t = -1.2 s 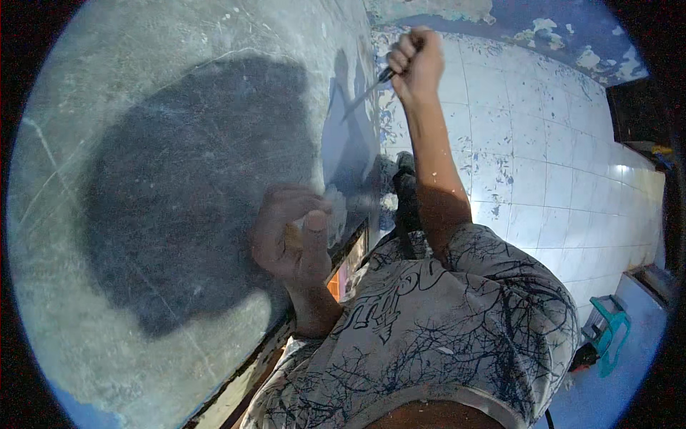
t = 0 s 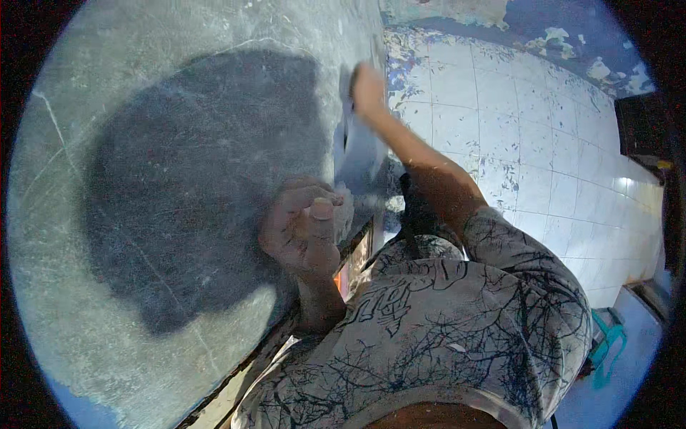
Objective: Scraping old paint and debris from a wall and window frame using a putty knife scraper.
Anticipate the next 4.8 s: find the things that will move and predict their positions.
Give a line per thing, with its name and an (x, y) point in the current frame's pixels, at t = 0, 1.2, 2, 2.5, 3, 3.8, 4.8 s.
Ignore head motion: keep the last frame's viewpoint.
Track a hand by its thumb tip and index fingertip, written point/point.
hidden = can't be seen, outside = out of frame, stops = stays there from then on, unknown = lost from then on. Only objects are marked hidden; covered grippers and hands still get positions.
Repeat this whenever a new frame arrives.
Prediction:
black-handled putty knife: (352, 105) (369, 106) (354, 146) (383, 95) (363, 117) (363, 120) (334, 160)
left hand: (320, 205)/(322, 195) (341, 213)/(338, 214) (309, 218)/(309, 223) (313, 204)/(311, 214) (282, 206)/(289, 210) (269, 214)/(282, 203) (251, 205)/(282, 187)
right hand: (361, 66)/(364, 73) (408, 66)/(403, 83) (376, 99)/(365, 110) (422, 57)/(410, 75) (403, 80)/(390, 97) (408, 77)/(392, 94) (352, 136)/(342, 148)

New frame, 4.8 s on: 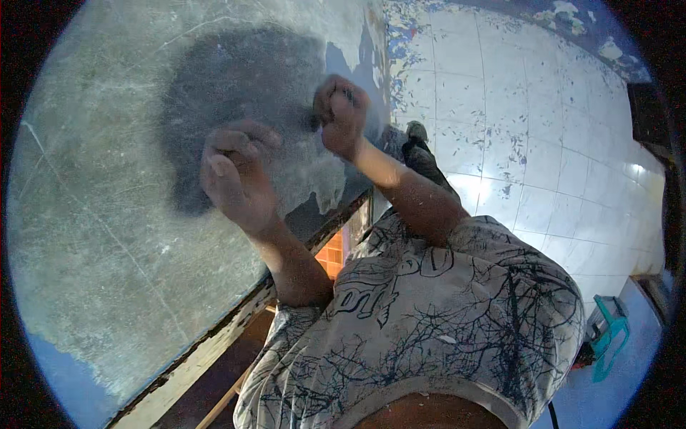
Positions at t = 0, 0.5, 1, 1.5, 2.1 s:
black-handled putty knife: (317, 116) (323, 142) (315, 148) (313, 209) (315, 180)
left hand: (207, 164)/(249, 144) (256, 217)/(272, 220) (268, 306)/(268, 304) (255, 313)/(266, 302) (257, 316)/(263, 301)
right hand: (336, 89)/(328, 104) (314, 141)/(316, 142) (315, 156)/(317, 162) (318, 268)/(329, 263) (307, 229)/(317, 224)

